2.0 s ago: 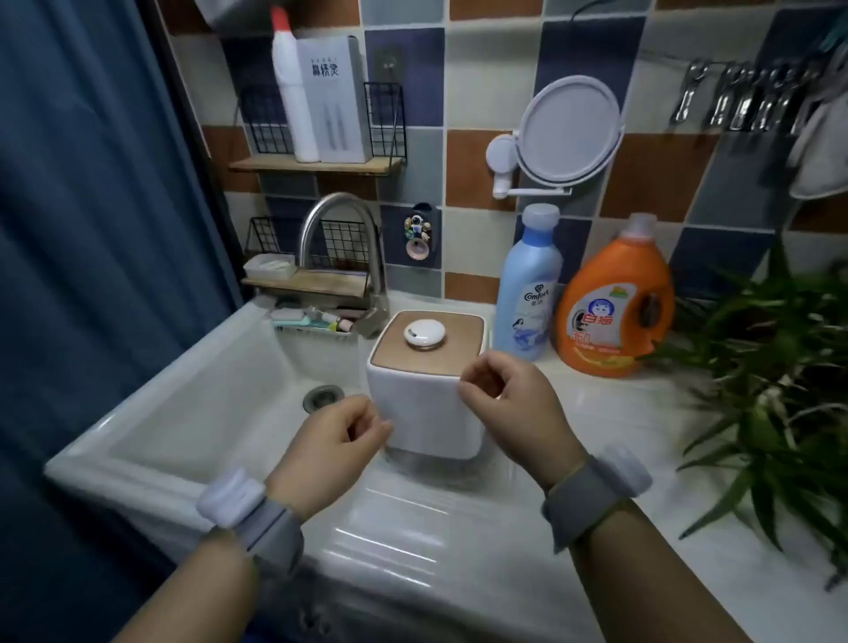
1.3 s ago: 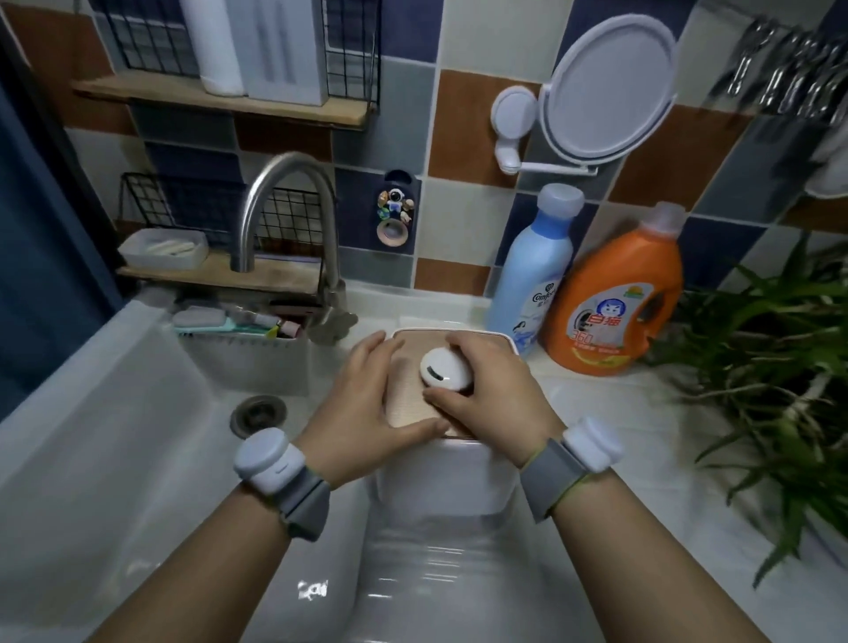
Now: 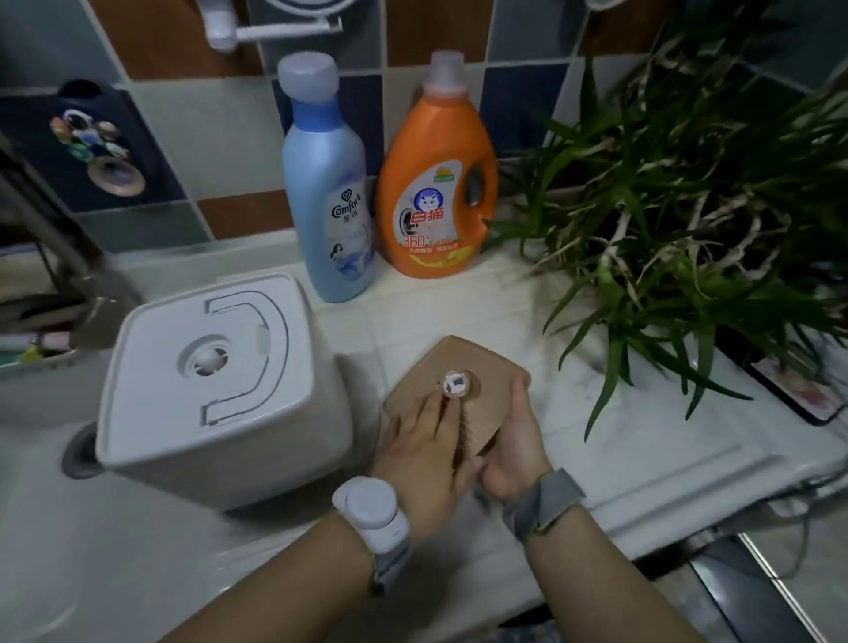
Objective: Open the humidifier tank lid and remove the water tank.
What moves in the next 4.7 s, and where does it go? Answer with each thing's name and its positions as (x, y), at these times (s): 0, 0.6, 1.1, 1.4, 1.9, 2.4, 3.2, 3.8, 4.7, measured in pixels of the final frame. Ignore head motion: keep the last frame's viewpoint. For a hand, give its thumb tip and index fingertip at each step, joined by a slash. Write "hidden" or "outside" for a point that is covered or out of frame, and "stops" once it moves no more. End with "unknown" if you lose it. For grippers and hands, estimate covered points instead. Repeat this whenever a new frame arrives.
brown square humidifier lid: (454, 391) (471, 358) stops
white humidifier water tank: (225, 398) (225, 398) (225, 398) (225, 398) (225, 398) (225, 398) (225, 398) (232, 382) (201, 401)
small white mist nozzle insert: (208, 359) (208, 359) (208, 359) (236, 346) (285, 322) (337, 297) (425, 444) hidden hidden
left hand: (480, 455)/(455, 386) (474, 409)/(468, 361) (494, 401)/(498, 382) (298, 366)/(287, 380) (226, 417)/(189, 419) (281, 398)/(252, 387) (335, 393)/(292, 383) (331, 425)/(262, 338) (133, 364)/(117, 323)
right hand: (518, 370)/(449, 376) (478, 414)/(475, 406) (496, 374)/(497, 362) (297, 326)/(283, 329) (192, 348)/(208, 343) (330, 297)/(343, 301) (431, 433)/(438, 434) (363, 410)/(376, 404) (346, 379)/(334, 387)

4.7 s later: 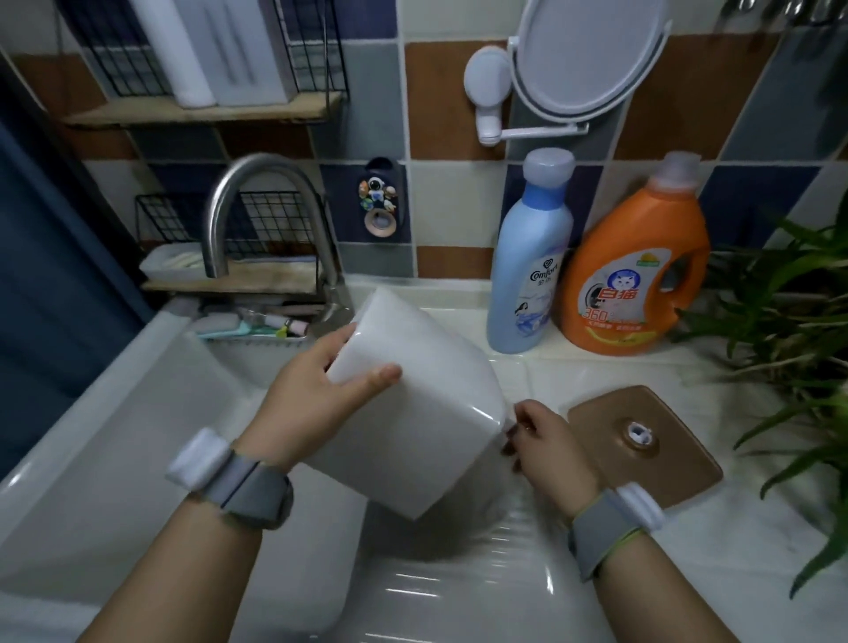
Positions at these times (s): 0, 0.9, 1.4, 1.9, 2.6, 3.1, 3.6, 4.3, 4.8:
white humidifier water tank: (408, 404) (387, 413) (374, 385) (357, 384) (357, 392) (359, 415) (331, 407) (341, 409) (277, 468)
black round tank cap: hidden (462, 336) (479, 350) (458, 323) (459, 329) (455, 337) (514, 387) (492, 426) (503, 425)
left hand: (398, 364)/(384, 330) (285, 372)/(351, 381) (302, 395)/(305, 363) (281, 387)/(295, 364) (285, 370)/(302, 357) (275, 371)/(305, 379) (237, 377)/(278, 385) (247, 398)/(306, 385) (154, 477)/(236, 446)
right hand: (513, 425)/(502, 429) (453, 306)/(467, 342) (472, 334)/(470, 349) (451, 314)/(445, 323) (451, 325)/(451, 334) (451, 339)/(453, 337) (510, 391)/(524, 374) (484, 411)/(482, 405) (316, 414)/(335, 376)

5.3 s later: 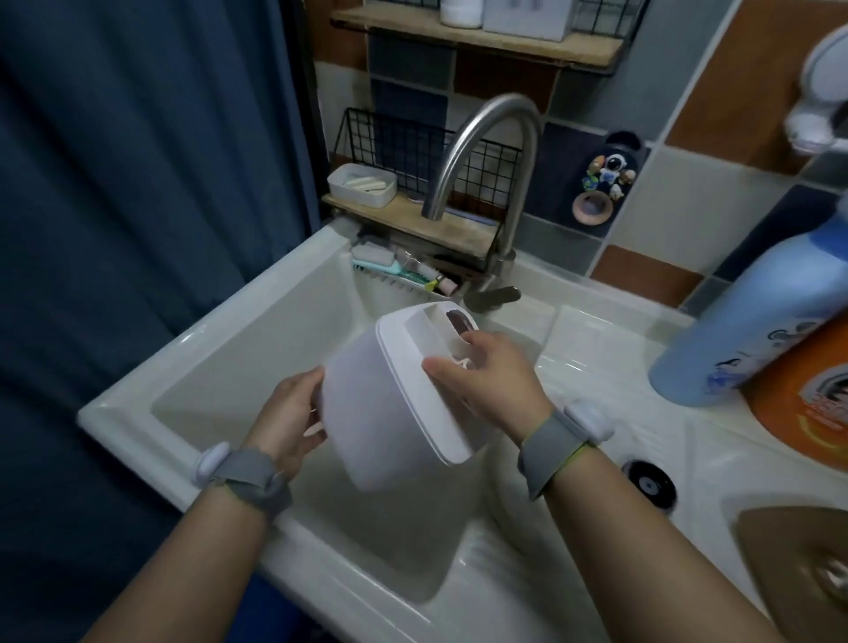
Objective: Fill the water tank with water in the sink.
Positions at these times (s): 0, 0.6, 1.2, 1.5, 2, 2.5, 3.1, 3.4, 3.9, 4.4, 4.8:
white humidifier water tank: (401, 395) (391, 390) (386, 377) (399, 358) (396, 372) (384, 391) (399, 413) (398, 417) (407, 415) stops
left hand: (325, 362)/(342, 371) (358, 387)/(337, 376) (347, 360)/(327, 369) (320, 357)/(353, 396) (337, 356)/(356, 366) (345, 387)/(329, 403) (364, 419)/(378, 429) (351, 415)/(358, 422) (347, 395)/(355, 379) (341, 420)/(345, 406) (333, 425)/(334, 414)
right hand: (426, 358)/(456, 335) (410, 384)/(393, 373) (412, 370)/(391, 348) (458, 368)/(450, 323) (456, 388)/(449, 343) (413, 375)/(383, 364) (411, 399)/(388, 391) (407, 408)/(387, 400) (506, 306)/(511, 271) (518, 305)/(514, 301) (516, 309)/(509, 305)

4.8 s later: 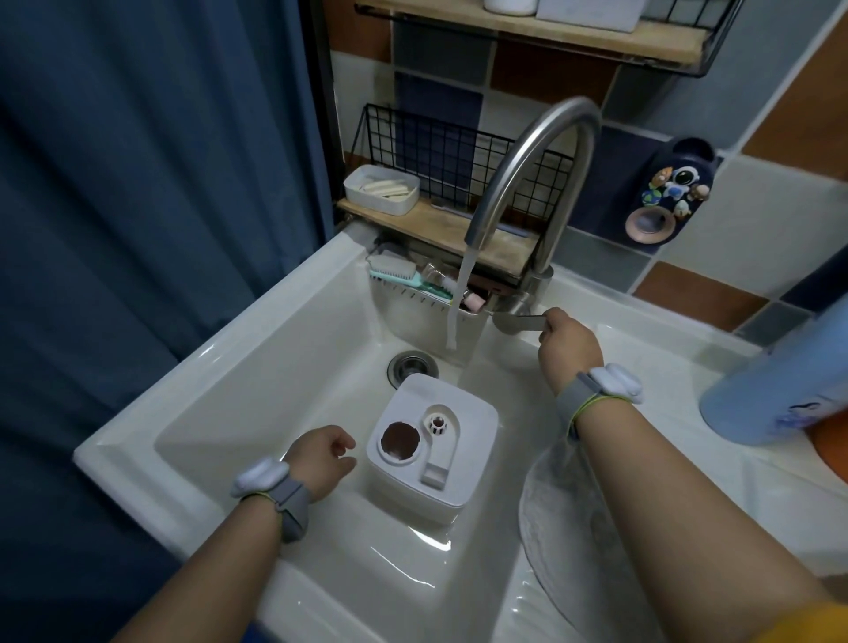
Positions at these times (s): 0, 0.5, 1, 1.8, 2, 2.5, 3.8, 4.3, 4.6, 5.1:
white humidifier water tank: (432, 448) (435, 442) (448, 434) stops
left hand: (352, 459)/(354, 447) (401, 462)/(388, 420) (412, 449)/(403, 413) (410, 447)/(401, 419) (410, 444)/(410, 425) (408, 443)/(406, 434) (411, 439)/(407, 431) (413, 438)/(408, 429) (412, 436)/(408, 426) (416, 473)/(425, 435)
right hand: (556, 335)/(547, 328) (556, 337)/(546, 328) (557, 336)/(546, 327) (532, 346)/(543, 309) (521, 363)/(524, 332) (500, 454)/(502, 441) (504, 497)/(507, 479) (531, 356)/(534, 330) (539, 341)/(547, 324) (523, 433)/(525, 426)

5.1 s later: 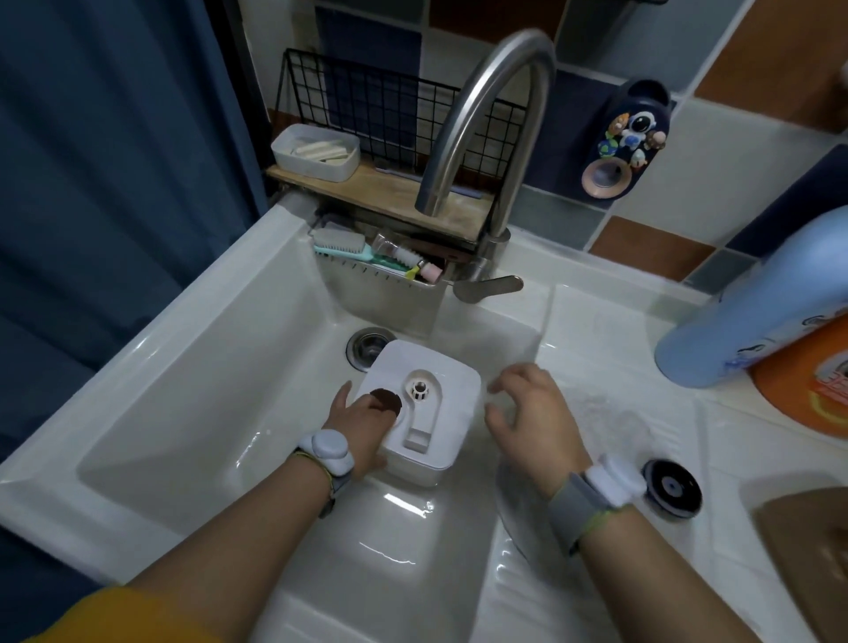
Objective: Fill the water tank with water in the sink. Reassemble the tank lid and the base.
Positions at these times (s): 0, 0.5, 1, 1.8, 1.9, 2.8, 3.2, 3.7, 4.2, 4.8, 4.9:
white humidifier water tank: (419, 408) (390, 392) (415, 392) (696, 475) (722, 484) (649, 384) (663, 405) (727, 370) (665, 417) (661, 412) (658, 412)
black round tank cap: (672, 488) (672, 488) (672, 488) (678, 479) (721, 476) (807, 395) outside outside outside (843, 425) (822, 406)
left hand: (385, 457)/(390, 416) (324, 466)/(346, 430) (409, 468)/(376, 453) (687, 529)/(635, 494) (704, 538)/(664, 519) (672, 460)/(658, 433) (664, 443)/(636, 421) (680, 490)/(690, 472) (654, 552)/(662, 496) (671, 466)/(650, 435) (667, 457)/(643, 427)
right hand: (491, 406)/(491, 397) (510, 450)/(504, 438) (570, 466)/(566, 448) (661, 494)/(677, 462) (687, 487)/(719, 447) (748, 424)/(780, 329) (769, 398)/(830, 305) outside (800, 519)/outside (762, 448)/(832, 352) (745, 428)/(820, 320)

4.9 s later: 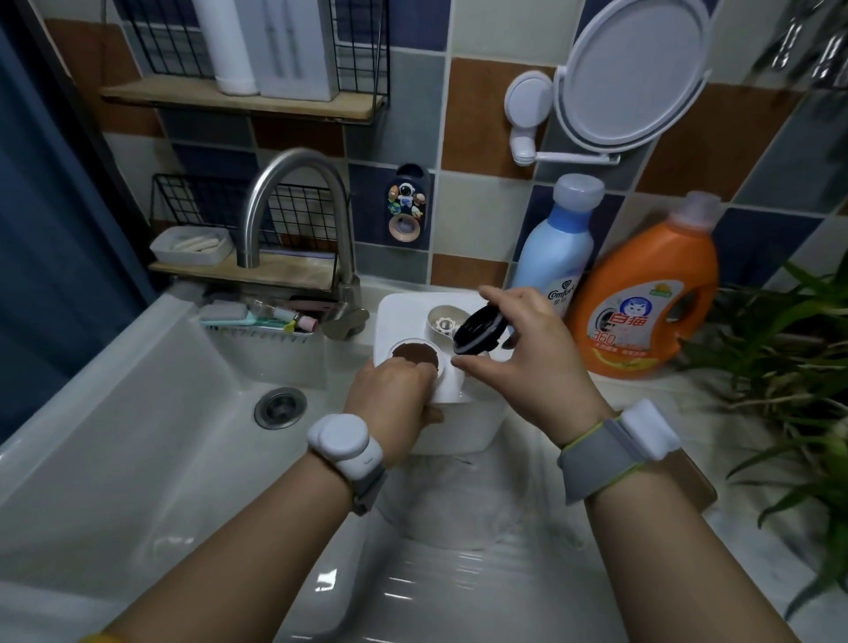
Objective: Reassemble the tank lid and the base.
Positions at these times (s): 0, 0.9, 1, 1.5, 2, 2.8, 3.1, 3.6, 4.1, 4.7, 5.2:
white humidifier water tank: (440, 371) (432, 411) (433, 410) (434, 408) (435, 408) (436, 390) (442, 388) (442, 387) (446, 386) (455, 391) (477, 364)
black round tank cap: (480, 329) (406, 369) (406, 368) (404, 368) (405, 369) (396, 365) (393, 361) hidden hidden (407, 362) hidden
left hand: (446, 399)/(428, 382) (418, 412)/(395, 348) (418, 409)/(395, 349) (416, 406)/(395, 350) (418, 408)/(396, 352) (414, 407)/(398, 350) (407, 409)/(398, 354) (404, 410)/(403, 355) (464, 403)/(460, 372) (475, 420)/(463, 394) (486, 347)/(455, 327)
right hand: (454, 355)/(477, 283) (408, 386)/(377, 347) (410, 389)/(378, 347) (412, 385)/(381, 353) (410, 385)/(374, 354) (396, 366)/(419, 367) (394, 365)/(415, 360) (398, 353)/(417, 348) (511, 388)/(507, 380) (516, 461)/(513, 456) (501, 461)/(498, 437)

